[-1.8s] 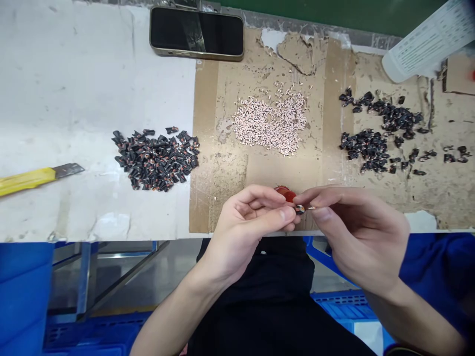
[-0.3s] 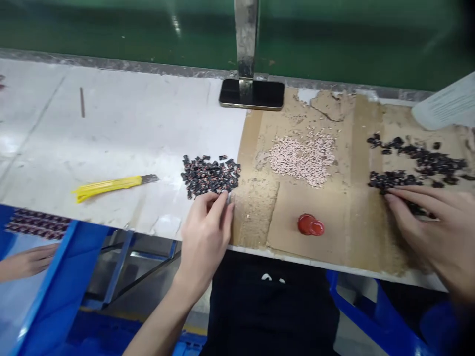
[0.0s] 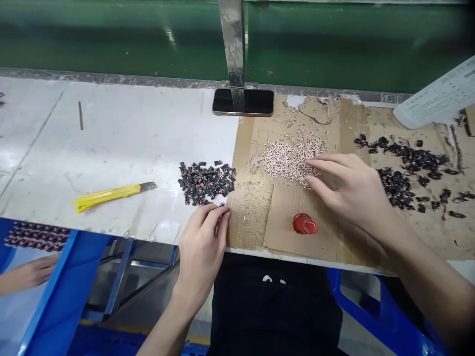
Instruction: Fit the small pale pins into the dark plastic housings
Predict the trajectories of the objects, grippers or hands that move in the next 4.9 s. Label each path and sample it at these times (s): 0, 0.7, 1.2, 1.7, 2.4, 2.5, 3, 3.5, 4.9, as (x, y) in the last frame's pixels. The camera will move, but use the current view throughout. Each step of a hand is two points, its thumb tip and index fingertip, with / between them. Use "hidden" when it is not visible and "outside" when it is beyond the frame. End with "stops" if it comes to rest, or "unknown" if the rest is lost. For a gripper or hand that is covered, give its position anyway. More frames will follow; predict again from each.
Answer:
dark plastic housing: (223, 206) (222, 200) (302, 199) hidden hidden hidden hidden hidden (314, 231)
small pale pin: hidden hidden (334, 203) hidden hidden hidden hidden (315, 233) (318, 232)
left hand: (226, 214)/(227, 209) (218, 209)/(221, 198) (293, 199)/(315, 192) (311, 214)/(335, 211) (317, 213)/(324, 213) (314, 210)/(320, 213) (326, 224)/(318, 227) (276, 212)/(281, 206) (313, 233)/(311, 231)
right hand: (310, 177)/(308, 166) (303, 165)/(294, 165) (332, 197)/(336, 187) (323, 212)/(336, 182) (316, 206)/(326, 192) (317, 206)/(321, 199) (314, 223)/(313, 220) (322, 235)/(320, 233) (316, 234)/(317, 231)

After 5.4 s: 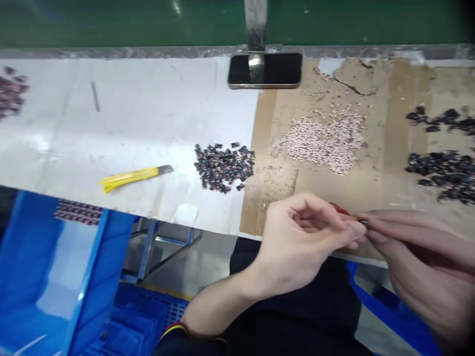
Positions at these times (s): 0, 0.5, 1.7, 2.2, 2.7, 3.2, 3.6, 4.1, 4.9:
dark plastic housing: hidden (238, 184) hidden hidden hidden hidden hidden (302, 195) (359, 229)
small pale pin: hidden hidden (347, 141) hidden hidden hidden (377, 212) (343, 225) (375, 231)
left hand: (401, 232)/(335, 227) (242, 192)/(245, 183) (274, 188)/(280, 181) (371, 189)/(384, 184) (359, 195)/(372, 194) (359, 207)/(375, 213) (360, 215)/(378, 216) (305, 202)/(307, 190) (357, 229)/(365, 217)

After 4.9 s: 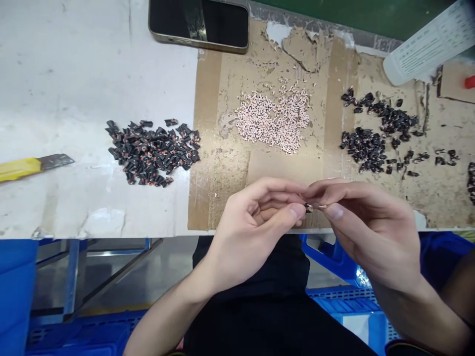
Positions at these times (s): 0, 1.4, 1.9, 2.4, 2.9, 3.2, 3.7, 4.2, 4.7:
small pale pin: hidden hidden hidden hidden (313, 149) (316, 177) (308, 188) (302, 197) (297, 203)
left hand: (306, 208)/(312, 195) (255, 171)/(253, 152) (202, 162)/(209, 158) (196, 175)/(193, 150) (199, 182)/(210, 166) (254, 191)/(270, 177) (296, 194)/(314, 195) (296, 201)/(312, 202) (256, 196)/(267, 191)

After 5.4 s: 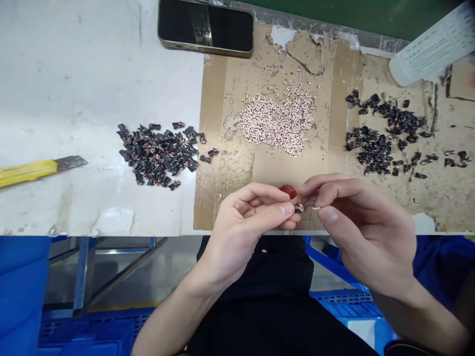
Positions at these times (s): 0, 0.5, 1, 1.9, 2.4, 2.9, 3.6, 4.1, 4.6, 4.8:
dark plastic housing: (299, 208) (299, 210) (308, 200) hidden hidden hidden hidden hidden hidden hidden
small pale pin: (315, 208) (305, 211) hidden hidden hidden hidden hidden hidden hidden hidden
dark plastic housing: (206, 159) (206, 159) (206, 159) (220, 164) (230, 168) hidden hidden hidden (257, 180) (288, 197)
small pale pin: hidden hidden hidden hidden hidden hidden hidden (311, 201) (300, 205) (317, 202)
left hand: (296, 204)/(291, 203) (299, 205)/(290, 204) (312, 201)/(284, 209) (216, 170)/(232, 165) (227, 176)/(237, 152) (321, 180)/(345, 173) (314, 191)/(310, 206) (279, 191)/(283, 188) (257, 186)/(261, 175) (284, 196)/(290, 186)
right hand: (313, 208)/(317, 211) (300, 215)/(304, 211) (302, 212)/(315, 202) (297, 144)/(292, 136) (296, 132)/(293, 128) (333, 170)/(339, 156) (309, 199)/(308, 195) (312, 204)/(313, 201) (304, 209)/(303, 205) (314, 206)/(317, 204)

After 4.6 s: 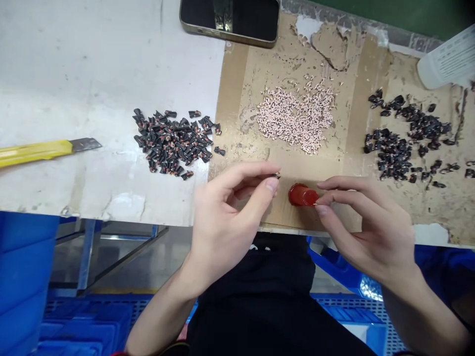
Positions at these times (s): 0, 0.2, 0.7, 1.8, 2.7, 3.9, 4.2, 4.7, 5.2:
dark plastic housing: (277, 175) (310, 195) (329, 199) (334, 194) hidden hidden hidden hidden hidden
small pale pin: (315, 205) (337, 202) (331, 200) hidden hidden hidden hidden hidden hidden
dark plastic housing: (220, 151) (220, 151) (220, 151) (220, 151) (236, 164) hidden hidden (286, 188) (297, 192)
small pale pin: hidden hidden hidden hidden hidden (337, 181) (327, 192) (317, 204) (325, 206)
left hand: (276, 181)/(282, 170) (304, 194)/(310, 184) (321, 202)/(325, 193) (312, 187)/(297, 172) (234, 170)/(246, 156) (335, 180)/(333, 193) (330, 211)/(329, 228) (299, 192)/(302, 188) (296, 194)/(309, 186)
right hand: (318, 209)/(319, 205) (333, 206)/(339, 204) (328, 203)/(332, 201) (332, 200)/(357, 186) (311, 134)/(303, 132) (335, 188)/(344, 180) (333, 210)/(325, 215) (319, 208)/(320, 206) (324, 210)/(327, 208)

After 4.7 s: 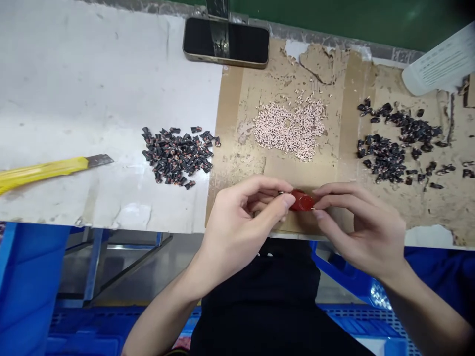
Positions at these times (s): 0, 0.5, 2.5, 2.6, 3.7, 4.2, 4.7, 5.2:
dark plastic housing: (283, 194) (293, 198) (312, 184) (312, 184) (389, 163) (397, 171) (395, 146) hidden
left hand: (292, 198)/(294, 194) (290, 200)/(301, 192) (191, 144)/(193, 137) (194, 143)/(196, 140) unknown

